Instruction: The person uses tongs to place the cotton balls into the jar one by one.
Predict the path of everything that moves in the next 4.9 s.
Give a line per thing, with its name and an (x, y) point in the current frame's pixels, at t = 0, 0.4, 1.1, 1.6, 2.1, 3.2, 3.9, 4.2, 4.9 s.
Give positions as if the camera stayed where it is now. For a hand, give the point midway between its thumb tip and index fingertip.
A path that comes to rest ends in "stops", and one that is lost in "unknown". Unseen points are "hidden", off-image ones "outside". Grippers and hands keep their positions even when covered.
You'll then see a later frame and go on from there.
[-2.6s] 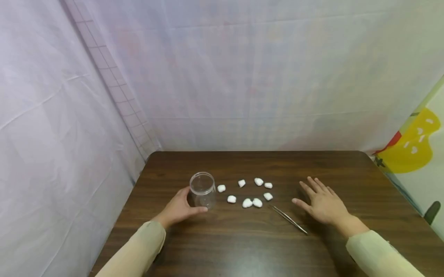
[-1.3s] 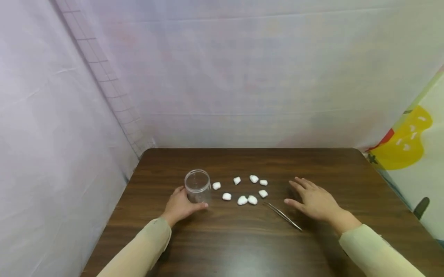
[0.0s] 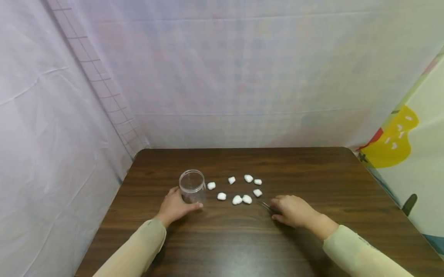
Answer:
metal tongs: (271, 209) (271, 209) (273, 204) (275, 191) (274, 189) (271, 189) stops
right hand: (277, 211) (277, 209) (279, 203) (282, 192) (281, 189) stops

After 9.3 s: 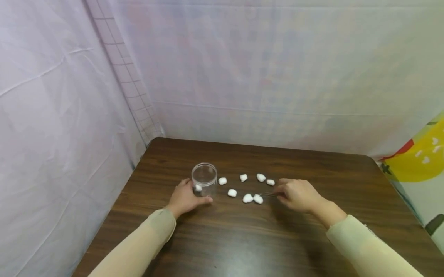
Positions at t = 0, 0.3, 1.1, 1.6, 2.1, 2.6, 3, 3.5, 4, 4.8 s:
metal tongs: (272, 193) (271, 195) (270, 196) (270, 197) (270, 198) (270, 199) (272, 196) (273, 191) (257, 172) (222, 169)
white cotton ball: (258, 199) (258, 199) (258, 199) (258, 199) (258, 199) (258, 200) (260, 197) (261, 192) (244, 172) (210, 171)
right hand: (281, 194) (280, 195) (279, 197) (279, 197) (279, 198) (278, 199) (281, 196) (281, 191) (267, 173) (233, 168)

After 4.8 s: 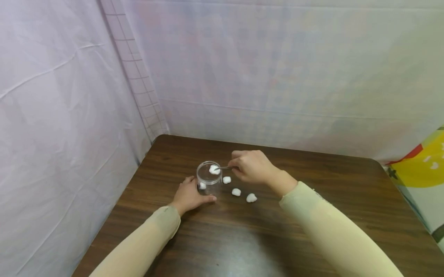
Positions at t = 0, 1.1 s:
white cotton ball: (214, 169) (209, 193)

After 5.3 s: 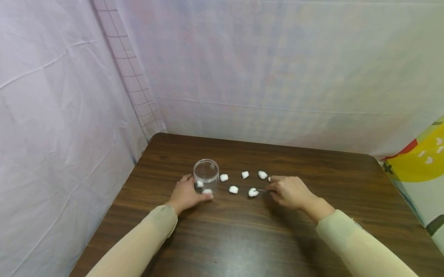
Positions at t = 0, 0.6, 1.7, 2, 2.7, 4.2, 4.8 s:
metal tongs: (265, 190) (254, 172) (221, 168) (227, 166) (259, 183) (245, 188) (251, 186)
white cotton ball: (253, 192) (241, 174) (213, 187) stops
right hand: (274, 191) (264, 173) (233, 168) (238, 166) (266, 184) (255, 189) (261, 187)

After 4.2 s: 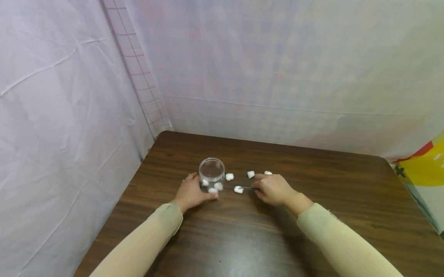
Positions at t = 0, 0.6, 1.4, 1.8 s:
metal tongs: (250, 188) (256, 186) (261, 180) (251, 165)
white cotton ball: (239, 189) (244, 188) (248, 182) (237, 167)
right hand: (260, 189) (266, 187) (270, 181) (261, 166)

